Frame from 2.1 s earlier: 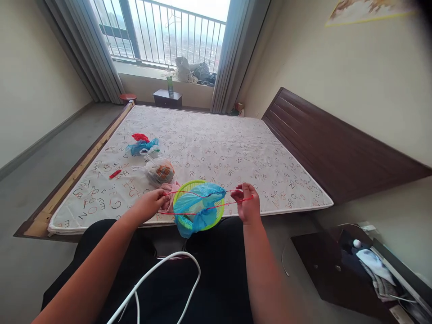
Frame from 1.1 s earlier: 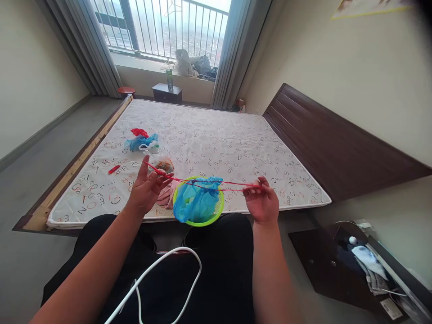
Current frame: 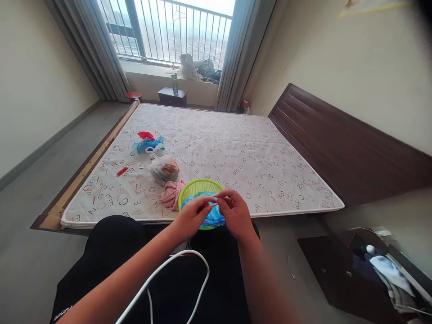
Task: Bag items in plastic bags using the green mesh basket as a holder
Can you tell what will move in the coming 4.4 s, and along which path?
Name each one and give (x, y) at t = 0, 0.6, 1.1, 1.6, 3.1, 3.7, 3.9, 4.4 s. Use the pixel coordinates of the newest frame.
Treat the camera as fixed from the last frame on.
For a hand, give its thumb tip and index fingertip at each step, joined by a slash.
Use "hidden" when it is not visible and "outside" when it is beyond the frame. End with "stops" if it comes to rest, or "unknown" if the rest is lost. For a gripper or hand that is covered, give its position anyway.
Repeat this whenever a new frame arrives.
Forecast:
blue plastic bag with red drawstring: (206, 212) (194, 212) (196, 215) (198, 214) (203, 212) (199, 206) stops
left hand: (211, 205)/(215, 202) (215, 229)/(218, 230) (212, 217)/(209, 220) (205, 205)/(201, 207) (199, 215)/(200, 216) (172, 199)/(170, 201) (173, 198)/(171, 199) (182, 202)/(182, 200)
right hand: (219, 198)/(218, 197) (206, 209)/(203, 207) (213, 215)/(210, 208) (205, 218)/(205, 218) (221, 196)/(221, 199) (262, 190)/(261, 196) (245, 194)/(243, 194) (207, 209)/(205, 202)

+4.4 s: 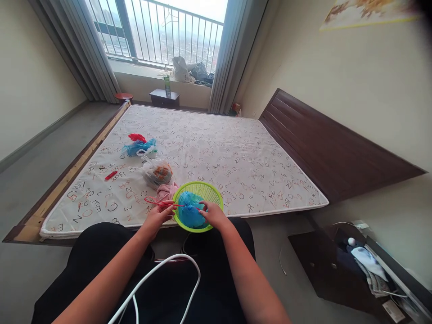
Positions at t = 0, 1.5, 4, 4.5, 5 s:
blue plastic bag with red drawstring: (192, 210) (197, 210) (127, 186) (122, 195) (122, 195)
pink cloth: (165, 193) (165, 193) (165, 193) (160, 186) (153, 177)
left hand: (175, 206)/(175, 204) (194, 216)/(192, 202) (128, 194)/(101, 190) unknown
right hand: (200, 212)/(198, 205) (217, 196)/(217, 200) (221, 210)/(222, 202) stops

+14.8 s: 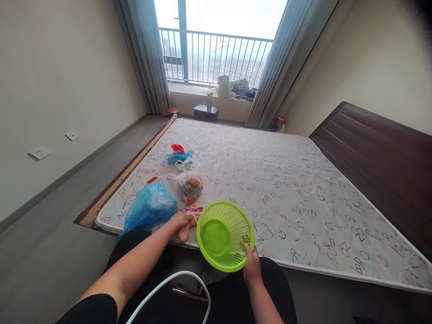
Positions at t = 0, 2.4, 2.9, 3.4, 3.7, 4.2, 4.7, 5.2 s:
pink cloth: (188, 222) (180, 229) (185, 220) stops
white plastic bag with orange print: (190, 186) (190, 186) (191, 185) (191, 183) (187, 179) (173, 223) (153, 287) (155, 267)
left hand: (191, 221)/(189, 214) (190, 230)/(189, 216) (186, 193)/(181, 194) (186, 187)/(185, 185) (180, 190)/(178, 186) (169, 237)/(170, 220) (160, 240)/(163, 228) (133, 227)/(138, 222)
right hand: (246, 244)/(245, 238) (247, 246)/(243, 238) (247, 240)/(242, 234) (247, 239)/(242, 232) (248, 236)/(244, 232) (186, 216)/(187, 196) (177, 241)/(180, 244) (196, 243)/(198, 223)

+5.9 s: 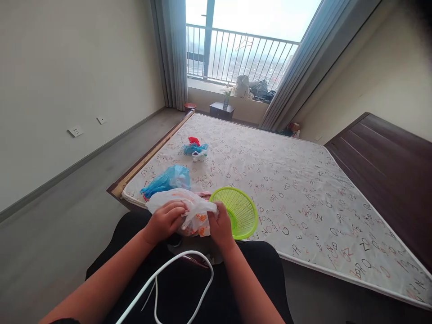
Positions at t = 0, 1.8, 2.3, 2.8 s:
white plastic bag with orange print: (185, 212) (166, 237) (179, 228) (188, 220)
crumpled black plastic bag: hidden (152, 223) (182, 194) (200, 177)
left hand: (178, 216)/(182, 215) (165, 221)/(169, 208) unknown
right hand: (209, 209)/(208, 207) (193, 244)/(193, 226) (202, 244)/(197, 237) (210, 232)/(206, 231)

